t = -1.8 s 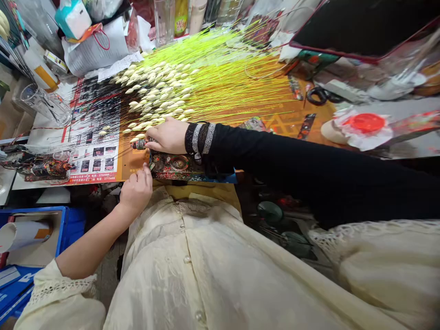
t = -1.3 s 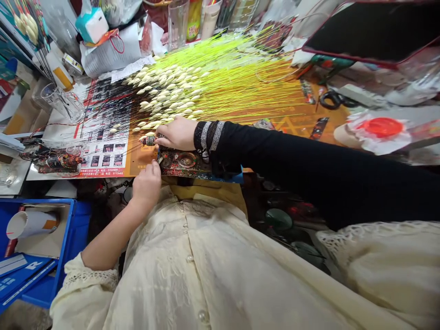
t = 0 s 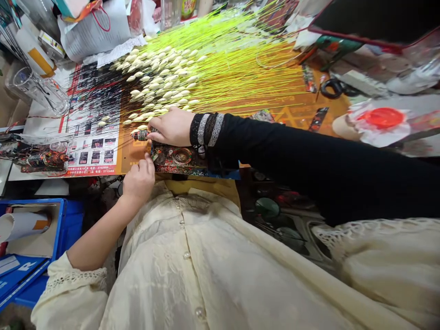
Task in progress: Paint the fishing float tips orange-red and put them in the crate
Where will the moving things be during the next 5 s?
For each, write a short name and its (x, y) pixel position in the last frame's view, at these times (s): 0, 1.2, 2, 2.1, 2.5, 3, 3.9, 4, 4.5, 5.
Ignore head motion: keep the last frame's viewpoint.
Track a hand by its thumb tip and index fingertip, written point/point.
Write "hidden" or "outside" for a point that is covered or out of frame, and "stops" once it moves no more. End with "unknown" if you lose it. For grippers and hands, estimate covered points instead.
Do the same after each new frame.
small flat paint-stained blade: (147, 157) (147, 158) (150, 154) (152, 153) (158, 161) (156, 160) (153, 157) (148, 157) (138, 159) (130, 161)
left hand: (147, 170)/(149, 154) (145, 171)/(149, 156) (141, 160)/(147, 152) (143, 161)/(146, 153) (148, 169)/(153, 161) (156, 171)/(160, 167) (144, 166)/(149, 159) (142, 163)/(147, 157) (151, 154)/(151, 157) (122, 164)/(129, 159)

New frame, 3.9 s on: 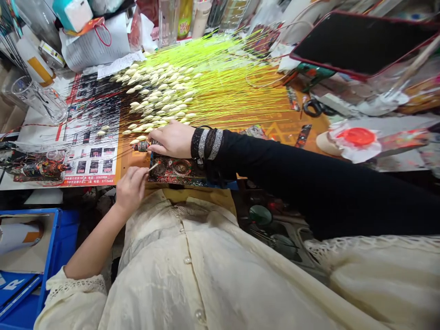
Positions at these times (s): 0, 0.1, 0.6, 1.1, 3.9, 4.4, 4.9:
small flat paint-stained blade: (153, 168) (148, 168) (138, 169) (129, 171) hidden hidden hidden
left hand: (144, 177)/(149, 170) (142, 174)/(146, 168) (150, 164)/(150, 167) (121, 174)/(128, 169) unknown

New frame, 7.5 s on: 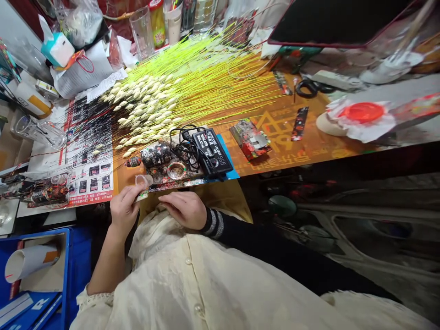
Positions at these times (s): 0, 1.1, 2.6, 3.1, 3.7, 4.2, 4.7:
small clear plastic cup: (144, 182) (155, 175) stops
left hand: (140, 195)/(145, 186) (151, 187)/(157, 179) (142, 183)/(152, 174) (156, 184)/(158, 178) (153, 185)/(157, 179) (153, 187)/(158, 180) (156, 186)/(156, 175)
right hand: (165, 205)/(159, 201) (173, 206)/(168, 203) (175, 200)/(169, 193) stops

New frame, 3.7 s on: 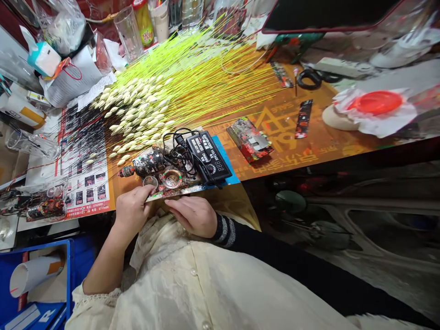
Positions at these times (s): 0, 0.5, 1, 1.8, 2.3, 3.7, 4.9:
small flat paint-stained blade: hidden hidden hidden hidden hidden (115, 225) (131, 220)
left hand: (149, 196)/(154, 189) (149, 197)/(154, 189) (152, 195)/(152, 184) (153, 198)/(153, 189) (151, 196)/(152, 188) (123, 221)/(126, 213) (134, 219)/(139, 212)
right hand: (174, 211)/(164, 202) (173, 211)/(165, 204) (174, 211)/(165, 203) (173, 212)/(164, 204) (174, 211)/(165, 204) (146, 214)/(151, 193) (146, 208)/(154, 194)

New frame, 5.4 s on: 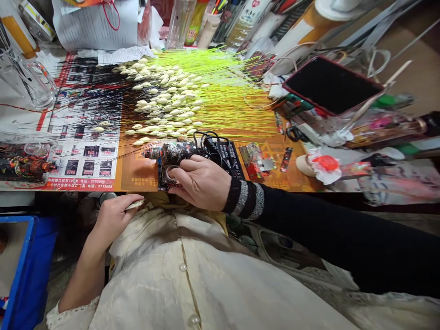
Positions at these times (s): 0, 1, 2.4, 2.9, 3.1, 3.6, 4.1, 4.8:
paint-stained rotary motor rig on a board: (192, 159) (192, 159) (192, 159) (198, 157) (197, 152) (216, 169) (390, 278) (372, 314)
small flat paint-stained blade: (135, 204) (135, 203) (309, 144) (290, 130) stops
small clear plastic cup: (173, 175) (176, 167) (176, 167) (176, 167) (176, 167) (186, 188) (359, 289) (339, 289)
left hand: (137, 204)/(143, 199) (143, 203)/(148, 199) (166, 164)/(183, 148) (181, 154)/(179, 136) (181, 156)/(171, 141) (197, 172)/(185, 158) (320, 251)/(306, 219) (340, 288)/(350, 268)
right hand: (168, 188)/(174, 180) (201, 146)/(191, 135) (331, 144)/(316, 133) (273, 161)/(273, 143) (247, 168)/(241, 155) (264, 175)/(249, 165) outside (351, 297)/(399, 265)

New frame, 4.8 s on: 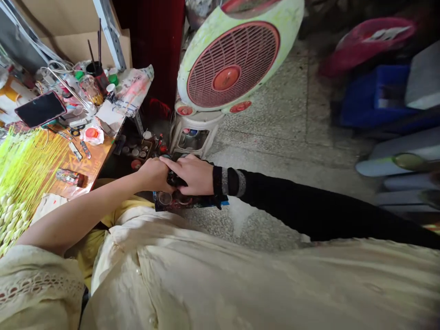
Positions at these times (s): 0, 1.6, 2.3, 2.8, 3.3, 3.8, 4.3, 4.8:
paint-stained rotary motor rig on a board: (182, 187) hidden hidden (156, 205) (156, 205) hidden hidden hidden
white paint-cup cover with orange-red stain: (92, 135) (92, 135) (92, 135) (92, 135) (92, 135) (93, 140) (96, 138) (80, 130)
left hand: (173, 188)/(170, 169) (108, 225)/(106, 226) (113, 230)/(117, 230) (98, 247)/(103, 239) (43, 194)/(54, 189) (92, 140)/(92, 140) (96, 144)/(96, 144) (86, 130)/(89, 132)

